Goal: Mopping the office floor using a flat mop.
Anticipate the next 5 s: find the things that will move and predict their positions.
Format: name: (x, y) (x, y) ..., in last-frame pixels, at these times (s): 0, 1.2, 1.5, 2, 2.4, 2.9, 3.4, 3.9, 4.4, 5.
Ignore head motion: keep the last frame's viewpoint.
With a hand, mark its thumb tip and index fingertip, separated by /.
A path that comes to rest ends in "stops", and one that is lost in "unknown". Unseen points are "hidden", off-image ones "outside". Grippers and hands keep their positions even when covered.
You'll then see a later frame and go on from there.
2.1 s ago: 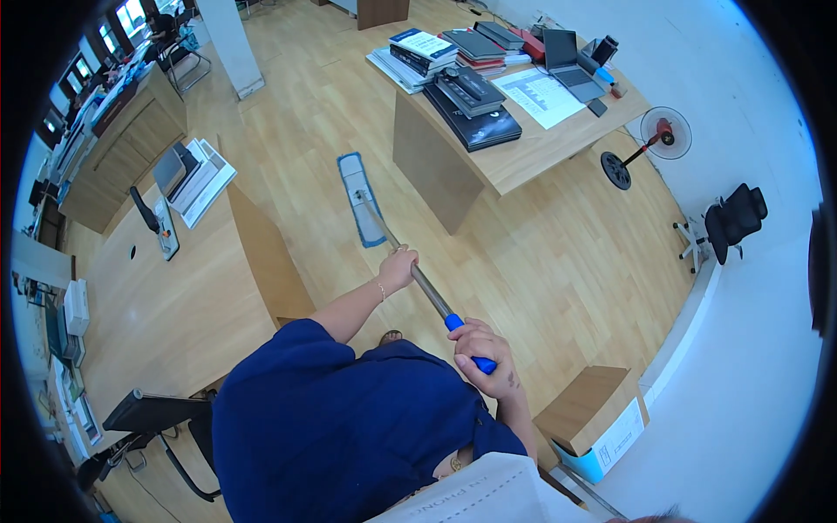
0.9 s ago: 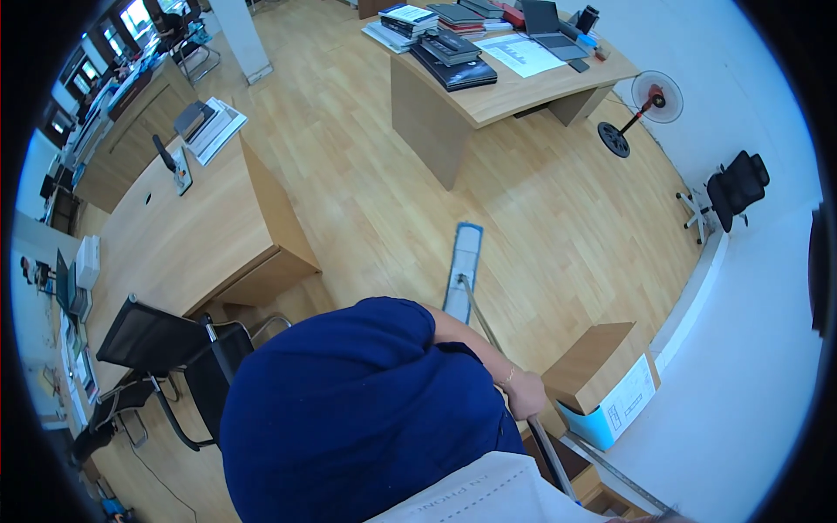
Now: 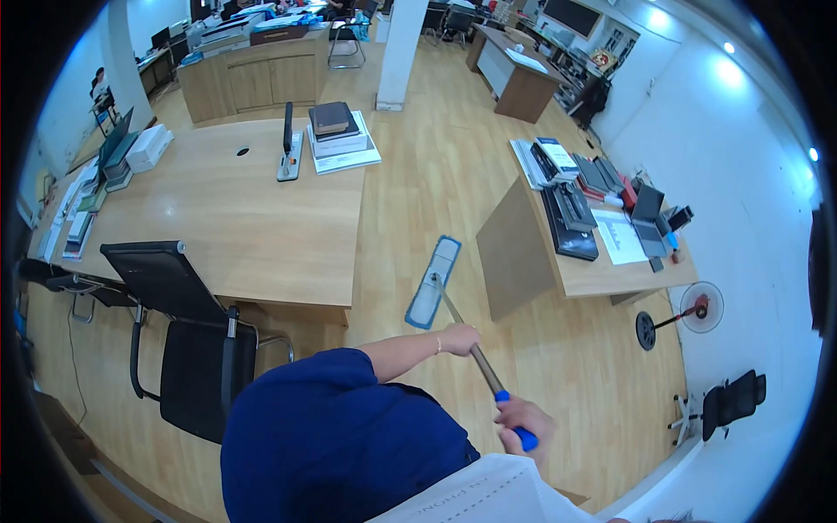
flat mop with blue-grey pad and blue-gripped metal pole: (450, 306) (408, 432) (379, 412) (428, 445) (501, 511) outside (567, 480) (604, 410) (643, 448) (650, 503)
left hand: (467, 351)/(467, 350) outside outside outside outside outside outside (586, 497)/(595, 486) (638, 468)/(640, 463) (656, 502)/(654, 497)
right hand: (499, 430)/(507, 426) (321, 445)/(321, 434) (326, 402)/(333, 399) (370, 413)/(373, 414) (444, 459)/(448, 470) (495, 498)/(495, 507) (500, 443)/(504, 450) (534, 395)/(536, 398) (599, 435)/(601, 435) (617, 496)/(616, 495)

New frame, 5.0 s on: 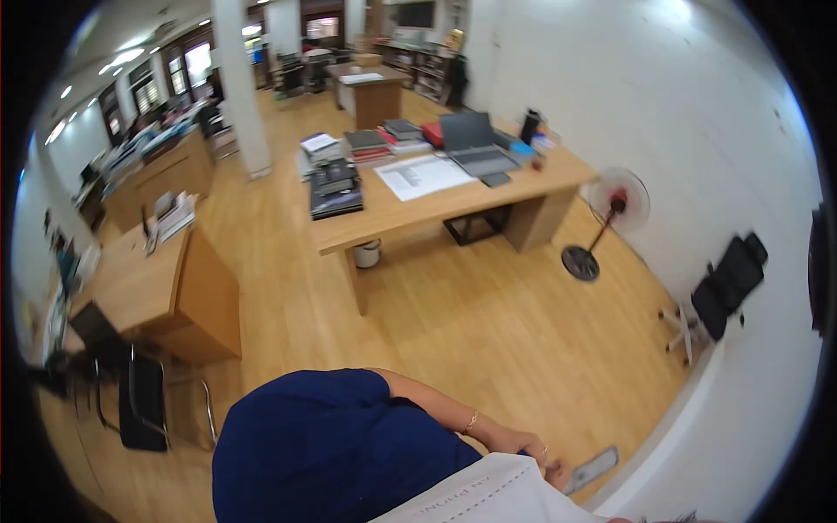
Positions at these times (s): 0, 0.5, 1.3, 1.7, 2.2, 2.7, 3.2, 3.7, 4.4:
flat mop with blue-grey pad and blue-gripped metal pole: (586, 472) (512, 400) (359, 306) (328, 294) (316, 290) (345, 271) (374, 241) (434, 259) (426, 242)
left hand: (524, 483)/(522, 473) (491, 421)/(482, 411) (333, 385)/(326, 383) (310, 356)/(303, 355) (269, 353)/(263, 349) (311, 316)/(302, 314) (420, 289)/(428, 273) (470, 300)/(467, 297) (456, 281)/(452, 279)
right hand: (555, 466)/(554, 465) (513, 398)/(515, 398) (362, 346)/(362, 342) (342, 335)/(342, 332) (330, 328)/(332, 327) (359, 308)/(358, 292) (385, 286)/(384, 271) (498, 279)/(498, 291) (486, 264)/(488, 273)

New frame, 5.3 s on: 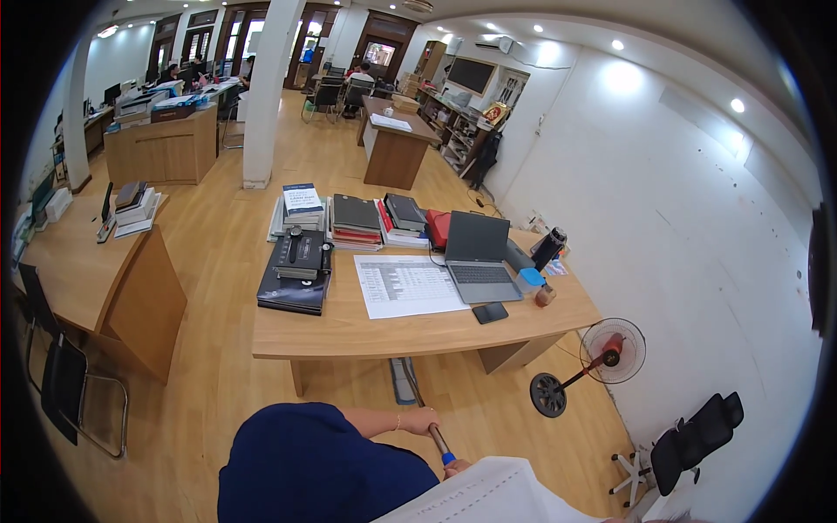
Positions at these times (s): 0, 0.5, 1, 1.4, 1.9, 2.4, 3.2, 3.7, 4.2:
flat mop with blue-grey pad and blue-gripped metal pole: (415, 388) (425, 444) (456, 474) (481, 433) (492, 379) (492, 366) (507, 429) hidden hidden
left hand: (432, 437)/(430, 430) (468, 511)/(464, 503) (477, 518)/(477, 515) (488, 470)/(485, 464) (494, 412)/(497, 403) (500, 390)/(498, 383) (554, 417)/(541, 409) (612, 498)/(596, 493) outside
right hand: (450, 470)/(449, 482) outside outside (525, 500)/(522, 512) (494, 414)/(497, 415) (460, 386)/(459, 384) (470, 438)/(474, 438) (533, 499)/(536, 503) outside

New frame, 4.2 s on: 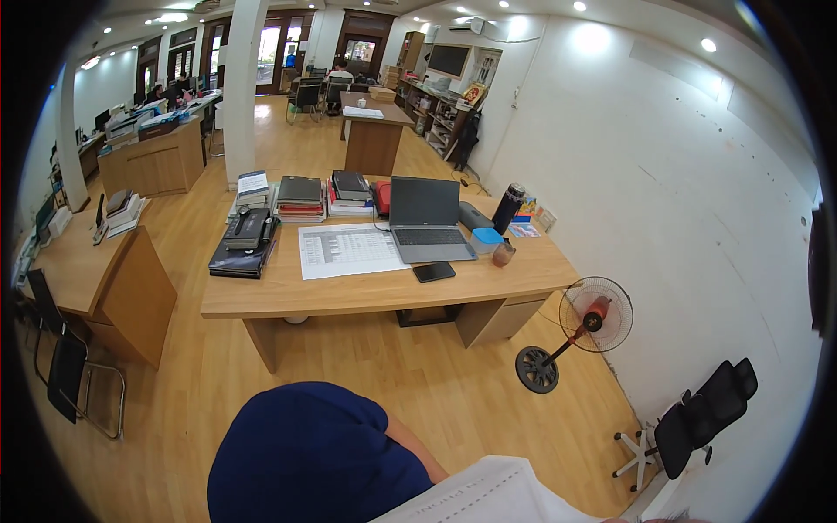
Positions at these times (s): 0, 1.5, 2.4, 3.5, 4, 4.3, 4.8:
flat mop with blue-grey pad and blue-gripped metal pole: hidden (169, 359) (366, 366) (324, 374) (389, 377) (425, 369) (386, 379)
left hand: outside (99, 349)/(97, 346) (302, 391)/(290, 389) (212, 384)/(214, 379) (311, 397)/(297, 395) (365, 409)/(355, 412) (312, 378)/(296, 382)
right hand: (470, 510)/(469, 515) (202, 384)/(216, 381) (360, 400)/(369, 395) (322, 398)/(331, 401) (371, 397)/(378, 398) (403, 401)/(407, 399) (366, 398)/(377, 398)

